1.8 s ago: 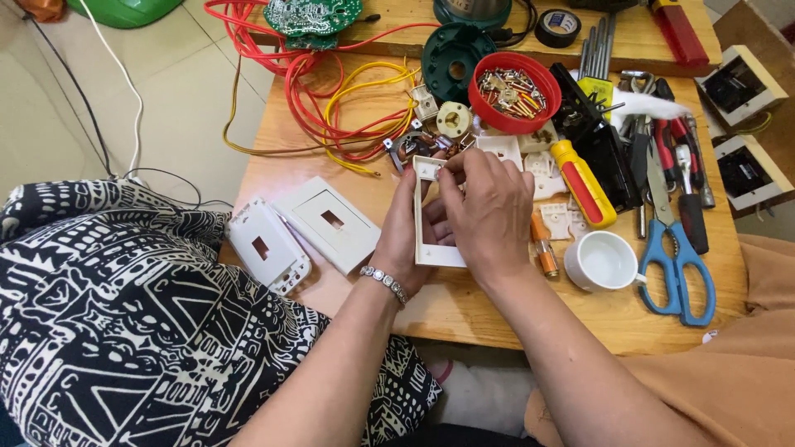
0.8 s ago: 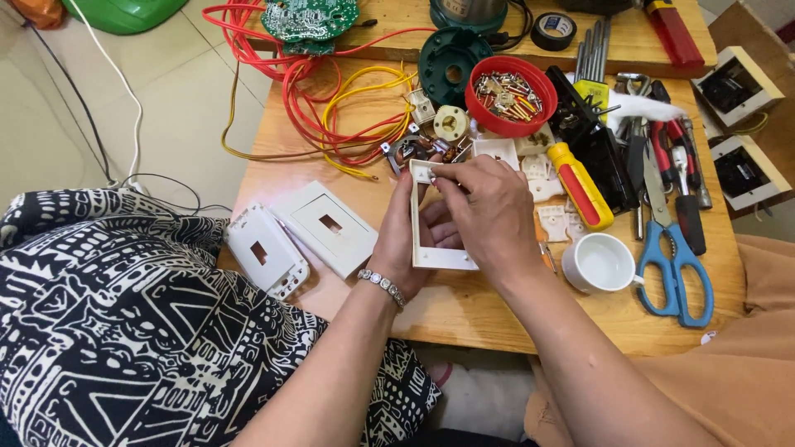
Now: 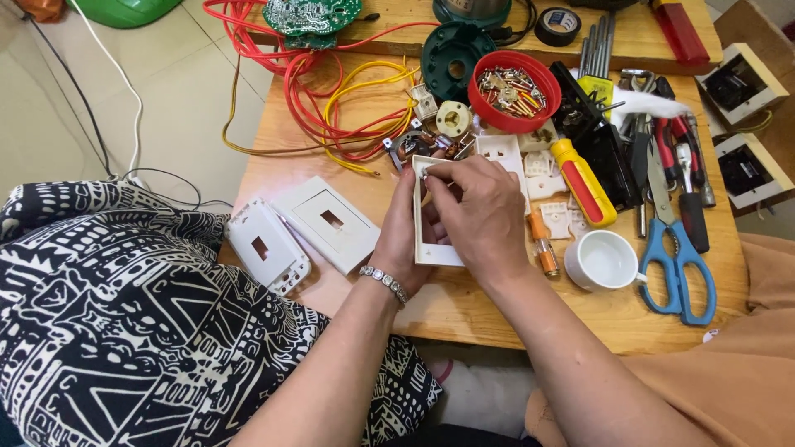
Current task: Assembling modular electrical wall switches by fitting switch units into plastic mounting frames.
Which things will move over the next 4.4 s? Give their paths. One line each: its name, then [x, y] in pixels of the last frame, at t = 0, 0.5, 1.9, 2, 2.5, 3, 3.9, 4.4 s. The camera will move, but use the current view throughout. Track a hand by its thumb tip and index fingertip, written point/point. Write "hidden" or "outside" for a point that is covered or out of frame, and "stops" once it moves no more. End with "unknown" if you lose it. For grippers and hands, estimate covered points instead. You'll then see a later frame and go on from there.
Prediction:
small white cotton wad: [424, 173] [428, 175] [424, 178] [422, 178] [423, 173] [444, 175] [457, 175] [461, 176]
left hand: [409, 169]/[440, 170] [407, 166]/[439, 163] [406, 170]/[436, 173] [408, 172]/[442, 180] [406, 168]/[443, 175] [402, 165]/[428, 160] stops
right hand: [430, 179]/[425, 173] [438, 182]/[437, 174] [434, 188]/[434, 186] [431, 184]/[429, 183] [433, 185]/[431, 183] [448, 182]/[451, 183] [465, 182]/[466, 182] [469, 181]/[473, 182]

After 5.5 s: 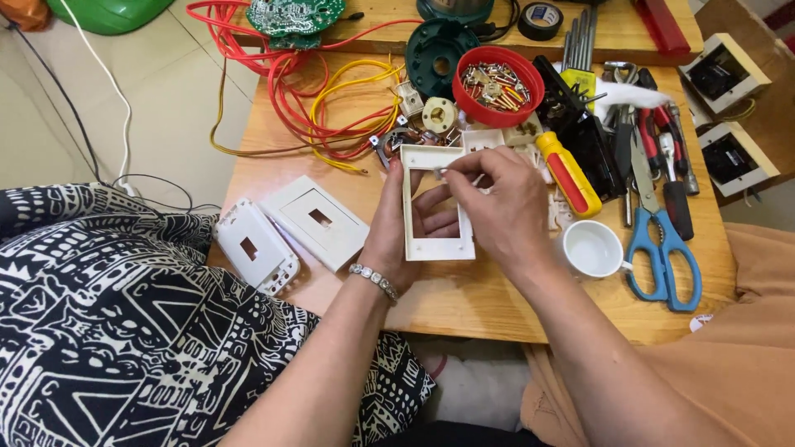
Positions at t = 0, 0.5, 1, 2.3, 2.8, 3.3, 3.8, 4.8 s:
white plastic mounting frame: [436, 204] [435, 205] [436, 206] [427, 212] [431, 205] [415, 189] stops
small white cotton wad: [441, 173] [416, 174] [410, 179] hidden hidden [465, 197] [436, 211] [407, 227]
left hand: [391, 159]/[426, 155] [392, 168]/[428, 169] [389, 170]/[429, 172] [382, 169]/[415, 165] [387, 165]/[413, 159] [363, 158]/[408, 144] [363, 160]/[419, 144] [362, 159]/[415, 147]
right hand: [451, 177]/[452, 175] [424, 178]/[425, 177] [413, 181]/[415, 181] [401, 223]/[406, 217] [407, 230]/[410, 223] [474, 204]/[476, 199] [438, 215]/[445, 214] [409, 231]/[416, 227]

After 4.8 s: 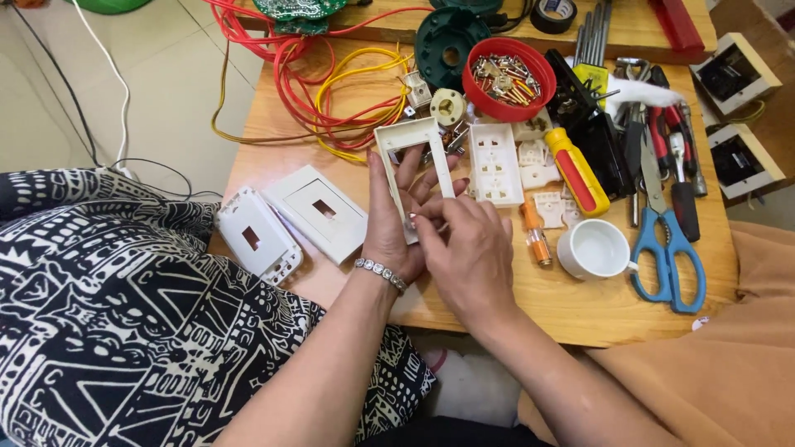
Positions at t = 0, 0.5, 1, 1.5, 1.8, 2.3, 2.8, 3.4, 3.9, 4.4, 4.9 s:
small white cotton wad: [412, 219] [414, 220] [415, 222] [416, 223] [410, 218] [429, 219] [437, 219] [412, 234] [447, 210] [451, 212] [447, 196]
left hand: [368, 149]/[421, 138] [370, 154]/[423, 142] [362, 155]/[418, 139] [362, 154]/[415, 143] [364, 153]/[415, 141] [363, 157]/[414, 144] [361, 153]/[421, 139] [359, 152]/[423, 141] [351, 158]/[417, 141] [360, 155]/[416, 141] [371, 153]/[426, 143]
right hand: [415, 223]/[422, 219] [406, 230]/[411, 227] [418, 227]/[426, 219] [419, 225]/[425, 219] [414, 222]/[420, 217] [433, 220]/[437, 213] [440, 222]/[449, 221] [415, 236]/[422, 233] [452, 214]/[458, 210] [457, 218]/[459, 212] [451, 201]/[455, 197]

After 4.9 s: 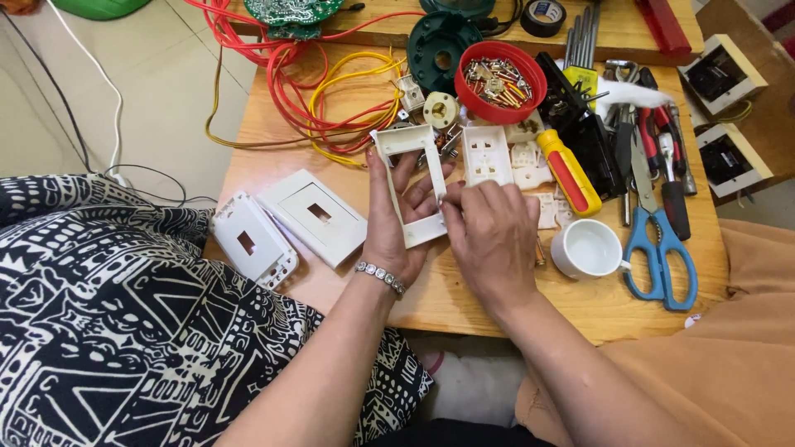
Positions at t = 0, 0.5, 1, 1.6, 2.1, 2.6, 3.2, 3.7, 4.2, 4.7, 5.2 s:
white plastic mounting frame: [411, 184] [420, 188] [431, 192] [428, 195] [428, 197] [422, 203] [405, 207] [401, 204] stops
small white cotton wad: [441, 199] hidden hidden hidden hidden hidden hidden [431, 236] [435, 238] [418, 250] [437, 239]
left hand: [364, 156]/[419, 146] [377, 158]/[425, 153] [391, 160]/[442, 156] [386, 163]/[435, 163] [387, 166]/[435, 166] [383, 171]/[431, 167] [366, 180]/[411, 168] [359, 184]/[401, 168] stops
right hand: [445, 204]/[449, 200] [445, 176]/[450, 171] [456, 165]/[459, 160] [452, 180]/[456, 175] [448, 192]/[454, 187] [447, 215]/[453, 212] [442, 249]/[446, 250] [437, 239]/[448, 244] [440, 240]/[448, 243] [423, 256]/[429, 260] [443, 246]/[452, 249]

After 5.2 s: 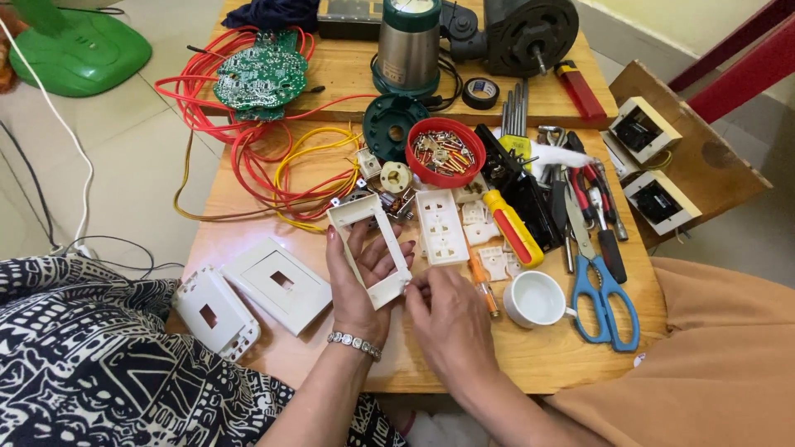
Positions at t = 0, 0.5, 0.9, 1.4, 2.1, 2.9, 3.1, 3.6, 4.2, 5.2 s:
small white cotton wad: [405, 284] [395, 295] [385, 300] [410, 284] [413, 278] [405, 284] [409, 281] [400, 288] [414, 283] [386, 300]
right hand: [411, 291]/[420, 293] [402, 298]/[407, 302] [392, 303]/[399, 305] [415, 287]/[422, 289] [418, 284]/[425, 288] [409, 298]/[411, 285] [415, 290]/[416, 283] [405, 301]/[407, 283] [423, 288]/[420, 280] [398, 311]/[390, 296]

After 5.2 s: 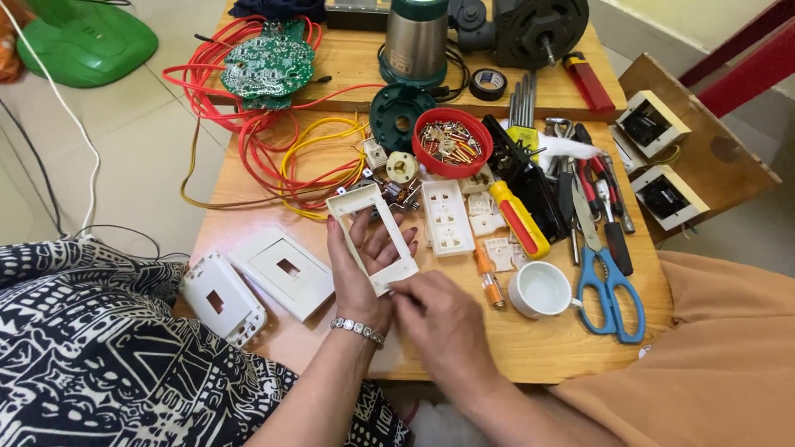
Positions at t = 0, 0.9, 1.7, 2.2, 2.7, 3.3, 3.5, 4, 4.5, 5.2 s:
white plastic mounting frame: [371, 240] [398, 239] [424, 256] [427, 260] [428, 258] [426, 253] [424, 249] [429, 253] [432, 256] [357, 202]
small white cotton wad: [389, 292] [378, 289] [409, 217] [443, 208] [438, 206] [421, 223] [440, 216] [446, 207] [428, 210] hidden
left hand: [329, 224]/[369, 207] [358, 212]/[397, 194] [395, 218]/[428, 212] [403, 220]/[432, 210] [400, 220]/[426, 209] [394, 216]/[422, 203] [390, 214]/[418, 199] [400, 213]/[434, 206] [408, 212]/[436, 204] [315, 173]/[303, 152]
right hand: [400, 303]/[393, 288] [388, 294]/[384, 283] [414, 221]/[408, 213] [447, 213]/[446, 205] [441, 213]/[442, 206] [427, 227]/[427, 224] [446, 224]/[446, 218] [451, 216]/[451, 210] [430, 215]/[432, 209] [446, 211]/[425, 230]

